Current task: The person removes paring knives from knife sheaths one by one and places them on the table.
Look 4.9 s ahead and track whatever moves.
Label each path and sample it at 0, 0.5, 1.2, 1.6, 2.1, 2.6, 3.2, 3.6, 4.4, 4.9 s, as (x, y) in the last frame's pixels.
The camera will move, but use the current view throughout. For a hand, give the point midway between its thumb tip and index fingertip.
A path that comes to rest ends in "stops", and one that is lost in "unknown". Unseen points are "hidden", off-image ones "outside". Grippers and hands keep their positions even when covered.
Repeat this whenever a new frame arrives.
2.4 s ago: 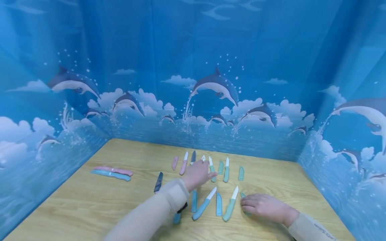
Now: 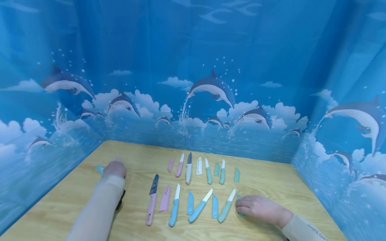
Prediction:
pink-handled paring knife: (122, 166) (120, 161) (168, 164) (195, 179) (205, 189) (209, 192) (211, 194) stops
pink knife sheath: (114, 161) (127, 155) (182, 158) (210, 178) (216, 189) (218, 193) (221, 194) stops
right hand: (240, 212) (241, 200) (227, 182) (224, 186) (218, 192) (214, 197) stops

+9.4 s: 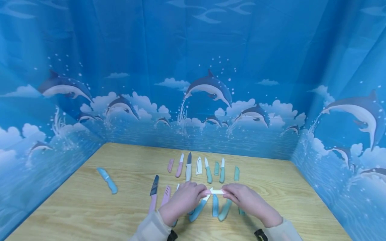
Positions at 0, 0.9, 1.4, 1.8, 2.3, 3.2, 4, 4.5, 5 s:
pink-handled paring knife: (209, 191) (208, 191) (207, 191) (197, 180) (210, 185) (252, 207) (252, 213) (252, 209) (252, 209)
pink knife sheath: (226, 192) (227, 192) (227, 191) (238, 184) (248, 189) (266, 208) stops
left hand: (208, 195) (207, 194) (206, 193) (195, 183) (208, 190) (250, 212) (252, 210) (212, 165) (131, 164)
right hand: (221, 194) (223, 193) (224, 193) (235, 186) (246, 192) (262, 211) (265, 214) stops

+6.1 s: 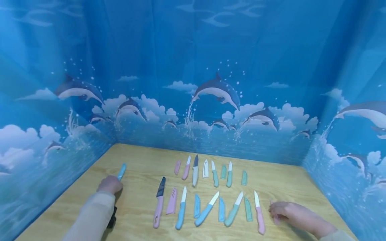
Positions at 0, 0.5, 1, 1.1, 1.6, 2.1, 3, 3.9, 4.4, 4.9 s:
blue-handled paring knife: hidden hidden hidden (116, 175) (135, 167) (173, 168) (215, 192) stops
blue knife sheath: hidden hidden hidden (124, 167) (144, 158) (185, 161) (225, 191) (228, 194) stops
right hand: (273, 219) (272, 219) (272, 219) (272, 219) (273, 210) (248, 185) (220, 190) (221, 196) stops

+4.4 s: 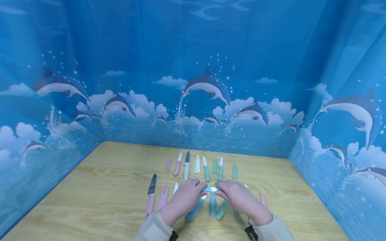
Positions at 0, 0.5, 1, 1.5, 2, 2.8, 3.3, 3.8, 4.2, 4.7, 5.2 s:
blue-handled paring knife: (207, 189) (207, 190) (207, 190) (207, 190) (206, 190) (205, 189) (204, 188) (204, 188) (203, 188) (200, 182) (202, 180)
blue knife sheath: (218, 189) (218, 190) (219, 190) (220, 190) (221, 190) (223, 189) (224, 189) (225, 187) (227, 187) (232, 183) (244, 180)
left hand: (207, 191) (207, 191) (206, 192) (205, 192) (205, 193) (204, 193) (203, 192) (202, 191) (202, 191) (198, 187) (202, 186)
right hand: (213, 192) (213, 192) (213, 193) (214, 193) (216, 193) (217, 193) (219, 192) (219, 190) (220, 190) (228, 187) (240, 181)

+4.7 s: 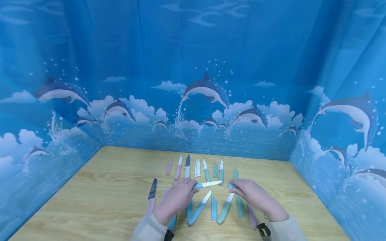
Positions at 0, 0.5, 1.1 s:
blue-handled paring knife: (200, 185) (202, 184) (229, 180)
blue knife sheath: (232, 186) (244, 183) (259, 185)
left hand: (199, 190) (202, 190) (226, 188)
right hand: (228, 190) (240, 184) (256, 188)

